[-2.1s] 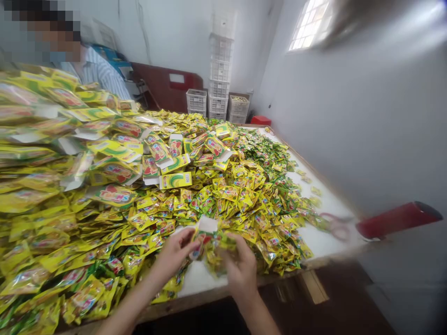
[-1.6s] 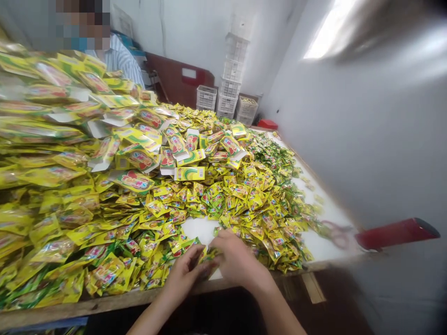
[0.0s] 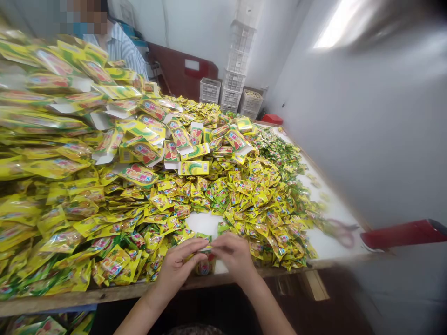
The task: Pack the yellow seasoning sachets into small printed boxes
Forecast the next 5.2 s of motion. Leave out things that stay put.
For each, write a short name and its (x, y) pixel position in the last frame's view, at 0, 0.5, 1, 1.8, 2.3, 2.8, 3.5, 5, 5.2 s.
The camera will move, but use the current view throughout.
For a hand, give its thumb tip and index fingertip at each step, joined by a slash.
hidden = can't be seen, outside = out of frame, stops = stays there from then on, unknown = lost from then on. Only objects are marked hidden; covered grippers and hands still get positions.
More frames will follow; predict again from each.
small yellow printed box: (203, 258) (158, 274) hidden hidden hidden hidden hidden hidden hidden
small yellow printed box: (193, 167) (193, 167) (193, 167) (193, 167) (193, 167) (193, 167) (195, 165) (198, 254) (200, 258)
bunch of yellow-green seasoning sachets: hidden (202, 243) (200, 244) (204, 232) (197, 249) (198, 243) (213, 254) (225, 248) hidden
left hand: (205, 254)/(210, 246) (166, 258)/(168, 247) (140, 299)/(140, 294) (182, 247)/(178, 244) (192, 250)/(192, 240) (196, 250)/(192, 241) (190, 163)/(194, 168) (197, 249)/(196, 240) (204, 252)/(203, 244)
right hand: (213, 251)/(212, 247) (236, 250)/(229, 249) (200, 247)/(199, 238) (206, 234)/(209, 232) (200, 249)/(205, 250) (203, 249)/(205, 251) (209, 262)/(209, 255) (214, 256)/(215, 247) (212, 242)/(211, 235)

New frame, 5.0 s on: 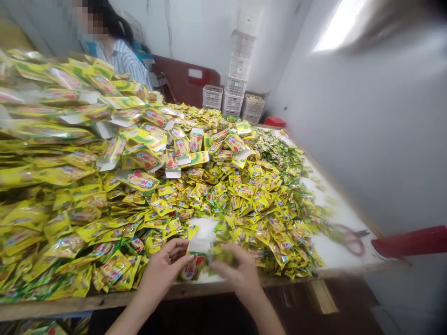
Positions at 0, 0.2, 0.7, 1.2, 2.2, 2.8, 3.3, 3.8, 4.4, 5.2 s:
small yellow printed box: (196, 261) (196, 265) (192, 269) (195, 270) (198, 264) (198, 264) hidden hidden hidden hidden
bunch of yellow-green seasoning sachets: hidden hidden hidden hidden hidden hidden hidden hidden (225, 250) (205, 250)
left hand: (194, 255)/(193, 246) (201, 258)/(200, 250) (196, 266)/(195, 252) (199, 269)/(202, 259) (195, 256)/(199, 249) (197, 263)/(201, 257) unknown
right hand: (210, 262)/(212, 253) (208, 248)/(207, 241) (200, 257)/(194, 253) (206, 259)/(203, 259) (205, 254)/(203, 249) (206, 261)/(204, 256) (239, 250)/(233, 250) (221, 244)/(224, 240) (227, 257)/(228, 254) (213, 256)/(213, 243)

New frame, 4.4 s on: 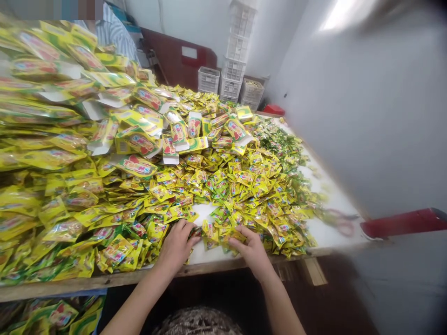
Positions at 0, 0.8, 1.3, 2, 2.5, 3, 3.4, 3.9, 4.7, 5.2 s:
bunch of yellow-green seasoning sachets: (227, 234) (208, 234) (199, 265) (149, 280) (122, 289) (151, 281) (212, 241) (215, 230) (216, 238) (223, 233)
left hand: (197, 236)/(199, 230) (195, 241)/(191, 236) (207, 273)/(201, 274) (144, 280)/(154, 278) (113, 289)/(118, 291) (154, 286)/(154, 278) (210, 241)/(207, 236) (216, 233)/(209, 227) (221, 244)/(213, 237) (218, 232)/(219, 226)
right hand: (230, 239)/(230, 237) (216, 239)/(216, 227) (205, 253)/(206, 255) (148, 286)/(159, 278) (111, 305)/(131, 292) (150, 294)/(161, 285) (218, 242)/(219, 246) unknown

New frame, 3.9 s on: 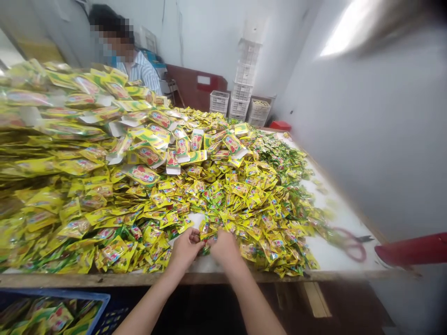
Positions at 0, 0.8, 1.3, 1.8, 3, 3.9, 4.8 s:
small yellow printed box: (172, 163) (172, 163) (172, 163) (171, 158) (190, 252) (189, 259) hidden
left hand: (206, 242)/(200, 235) (206, 252)/(201, 245) (208, 241)/(208, 234) (196, 149)/(195, 148) (187, 251)/(193, 238) (181, 251)/(188, 243) unknown

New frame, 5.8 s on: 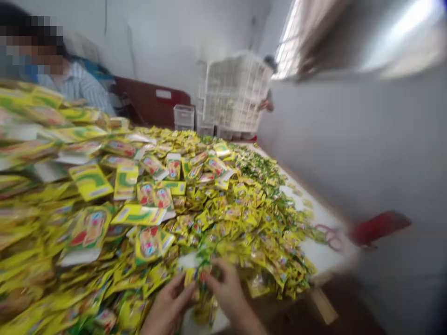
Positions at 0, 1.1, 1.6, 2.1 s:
small yellow printed box: (219, 167) (219, 167) (214, 162) (196, 265)
bunch of yellow-green seasoning sachets: (198, 276) hidden hidden (225, 260)

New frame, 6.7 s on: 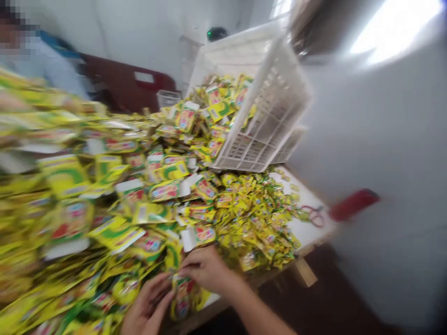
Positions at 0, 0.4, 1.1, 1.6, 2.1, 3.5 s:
small yellow printed box: (184, 296) (177, 305) (177, 305) (182, 301) (177, 308) (181, 302)
right hand: (173, 280)/(174, 279) (174, 281)/(170, 283) (173, 291)/(170, 286) (181, 286)/(180, 286) (181, 294)/(173, 295) (187, 295)/(177, 298)

